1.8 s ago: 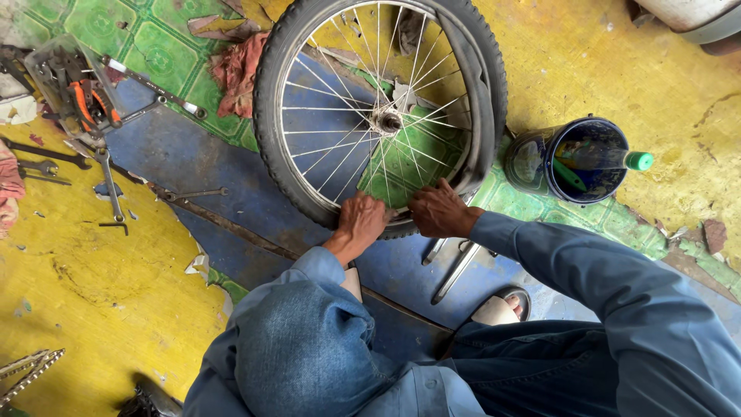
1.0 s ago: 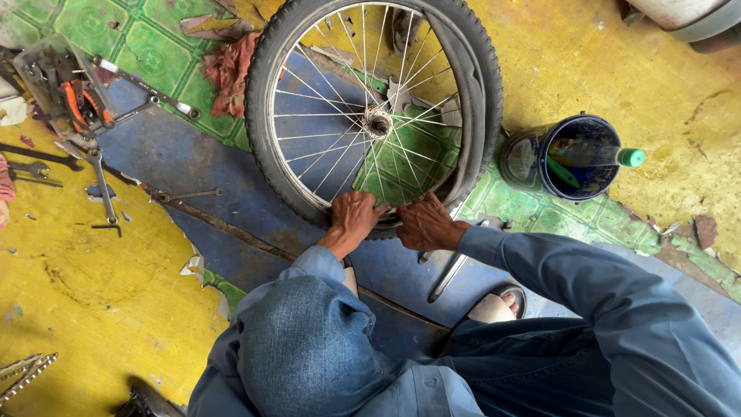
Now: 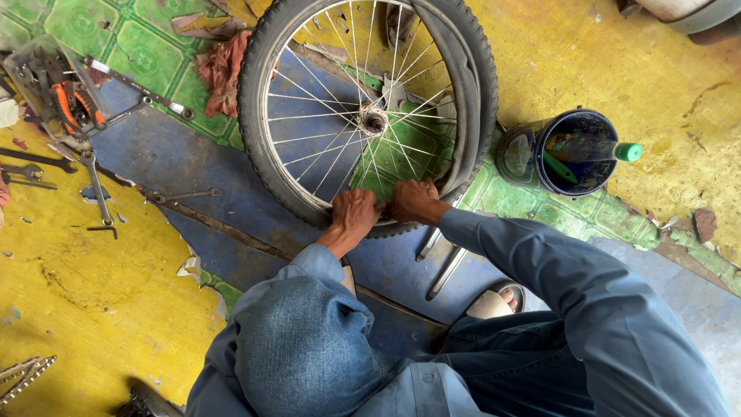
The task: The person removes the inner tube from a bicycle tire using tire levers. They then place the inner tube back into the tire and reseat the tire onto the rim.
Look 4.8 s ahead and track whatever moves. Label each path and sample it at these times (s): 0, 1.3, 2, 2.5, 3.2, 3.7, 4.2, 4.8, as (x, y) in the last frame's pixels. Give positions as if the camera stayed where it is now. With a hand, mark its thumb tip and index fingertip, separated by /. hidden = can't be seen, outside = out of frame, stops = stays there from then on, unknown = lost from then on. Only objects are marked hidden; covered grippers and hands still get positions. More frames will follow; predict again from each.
spoked bicycle wheel with knobby tire: (373, 122) (372, 120) (377, 118) (378, 116) (358, 118) (364, 119) (360, 119) (369, 121)
dark grey rubber inner tube: (468, 98) (467, 100) (469, 97) (468, 95) (451, 76) (457, 72) stops
left hand: (383, 206)/(368, 206) (370, 242)/(370, 222) (373, 243)/(368, 218) (379, 243)/(375, 223) (388, 251)/(377, 211) (348, 241)/(343, 215) (357, 243)/(353, 222) (367, 242)/(366, 227)
right hand: (387, 215)/(407, 207) (391, 243)/(381, 229) (387, 234)/(389, 224) (386, 218)/(394, 219) (392, 211)/(407, 209) (425, 200)/(437, 197) (413, 200)/(433, 201) (406, 214)/(419, 220)

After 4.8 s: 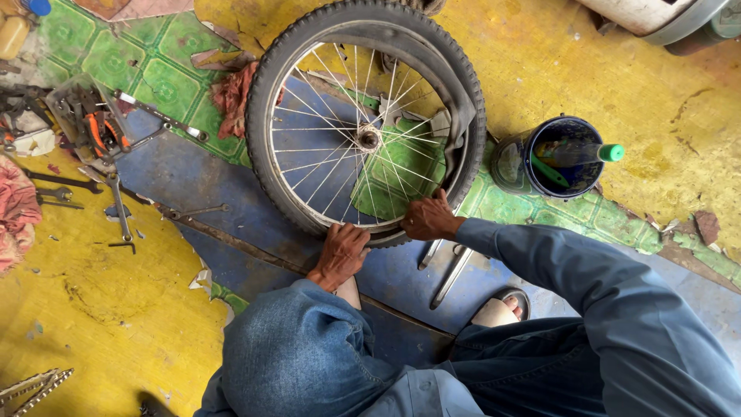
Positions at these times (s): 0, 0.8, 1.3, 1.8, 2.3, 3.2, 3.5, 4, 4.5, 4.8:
spoked bicycle wheel with knobby tire: (368, 138) (371, 137) (368, 139) (365, 134) (352, 129) (354, 133) (356, 135) (360, 139) (361, 139) (359, 128)
dark grey rubber inner tube: (449, 85) (450, 83) (448, 82) (441, 78) (422, 74) (422, 89) (433, 93) (431, 99) (424, 111) (471, 83)
left hand: (369, 251)/(368, 237) (369, 249)/(371, 241) (364, 248)/(371, 242) (373, 248)/(372, 241) (368, 262)/(358, 234) (372, 234)/(364, 228) (371, 229)/(362, 218) (370, 231)/(368, 222) (377, 227)/(374, 223) (391, 221)/(396, 213)
right hand: (407, 225)/(420, 230) (406, 223)/(411, 227) (402, 228)/(413, 233) (390, 211)/(393, 215) (407, 211)/(423, 199) (407, 215)/(412, 211) (415, 210)/(422, 207) (404, 223)/(413, 224) (412, 232)/(415, 233) (477, 152)/(471, 156)

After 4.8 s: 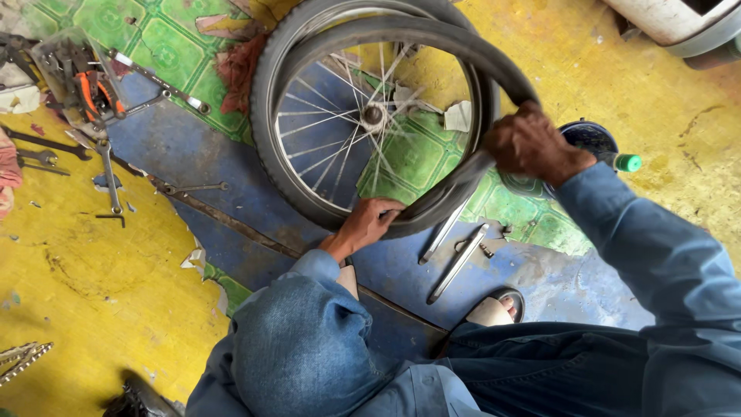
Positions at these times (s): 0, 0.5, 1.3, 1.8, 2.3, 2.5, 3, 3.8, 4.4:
spoked bicycle wheel with knobby tire: (373, 115) (379, 108) (380, 124) (379, 125) (378, 126) (378, 128) (381, 125) (391, 85) (388, 88)
dark grey rubber inner tube: (509, 79) (528, 57) (529, 90) (536, 67) stops
flat steel tire lever: (445, 228) (445, 228) (445, 228) (445, 228) (445, 228) (444, 229) (417, 189) (393, 168) (391, 171)
left hand: (398, 213)/(403, 206) (307, 171)/(280, 147) (296, 160)/(288, 159) (352, 242)/(352, 219) (351, 244)/(353, 225) (352, 244)/(354, 227) (357, 242)/(359, 225) (360, 211)/(363, 187) (361, 213)/(361, 190)
right hand: (495, 151)/(488, 154) (447, 183)/(431, 163) (396, 237)/(395, 232) (400, 235)/(399, 230) (448, 240)/(441, 229) (459, 239)/(448, 227) (416, 225)/(410, 217) (404, 187)/(397, 180) (407, 193)/(399, 193)

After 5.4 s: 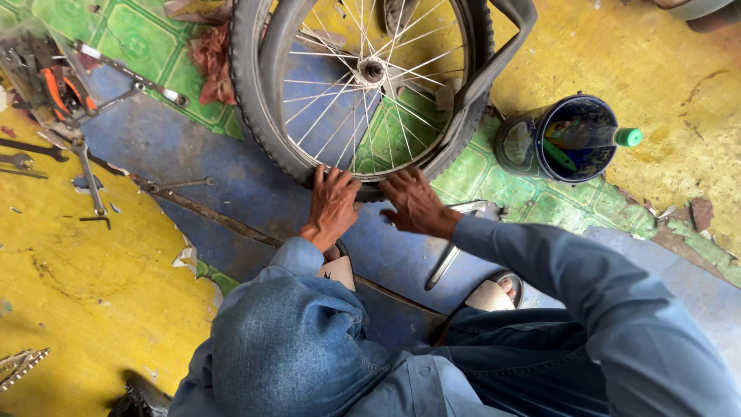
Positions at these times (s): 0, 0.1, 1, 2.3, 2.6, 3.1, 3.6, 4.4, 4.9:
dark grey rubber inner tube: (524, 17) (524, 17) (524, 17) (524, 17) (524, 17) (524, 17) (536, 43) (521, 36) (510, 29)
left hand: (359, 205)/(358, 185) (357, 205)/(356, 186) (359, 204)/(357, 187) (358, 206)/(359, 185) (360, 204)/(358, 184) (359, 202)/(357, 187) (354, 183)/(349, 177) (358, 177)/(345, 171) (350, 173)/(347, 170)
right hand: (385, 215)/(380, 183) (382, 217)/(377, 185) (372, 211)/(376, 195) (369, 207)/(373, 191) (370, 204)/(377, 188) (367, 204)/(361, 178) (369, 206)/(358, 182) (368, 211)/(361, 189) (368, 211)/(369, 181)

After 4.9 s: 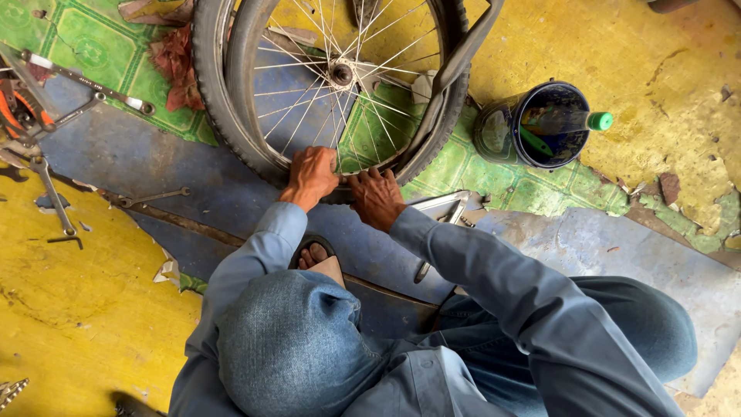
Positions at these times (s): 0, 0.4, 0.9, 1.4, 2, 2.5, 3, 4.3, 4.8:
spoked bicycle wheel with knobby tire: (340, 74) (340, 73) (343, 72) (338, 72) (323, 51) (323, 48) (325, 45) (335, 72) (335, 72)
dark grey rubber inner tube: (482, 28) (484, 21) (487, 21) (476, 12) outside outside outside (547, 71) hidden
left hand: (331, 172)/(328, 170) (343, 177)/(327, 176) (351, 205)/(339, 173) (344, 203)/(343, 176) (345, 179)/(322, 161) (353, 194)/(327, 162) (354, 193)/(330, 162) (190, 92)/(192, 88) outside
right hand: (352, 210)/(351, 179) (370, 176)/(371, 176) (404, 169)/(401, 165) (400, 135)/(402, 140) (397, 69)/(415, 72) (432, 75)/(445, 71) (451, 64)/(460, 64) outside outside

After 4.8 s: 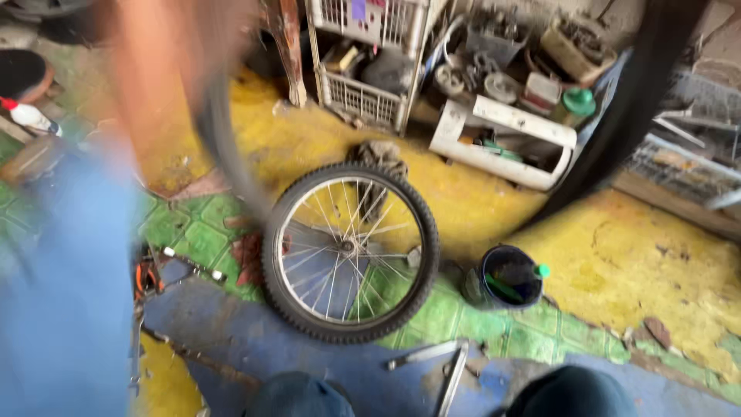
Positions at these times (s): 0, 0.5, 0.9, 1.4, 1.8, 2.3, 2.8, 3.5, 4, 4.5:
dark grey rubber inner tube: (428, 127) (450, 94) (485, 43) (485, 43) hidden hidden hidden hidden hidden hidden
left hand: (207, 147)/(224, 149) (387, 65)/(347, 23) (377, 121)/(349, 84) (365, 152)/(337, 115) (356, 233)/(336, 205) (378, 274)/(371, 244) (415, 256)/(403, 241) (420, 267)/(408, 248) (425, 270)/(411, 250) (423, 276)/(414, 250)
right hand: (559, 182)/(551, 180) (638, 20)/(644, 4) (576, 59)/(569, 59) (518, 91)/(517, 96) (424, 202)/(428, 198) (421, 264)/(442, 257) (425, 268)/(427, 264) (427, 281)/(429, 272) (428, 279)/(439, 278) (431, 271)/(443, 273)

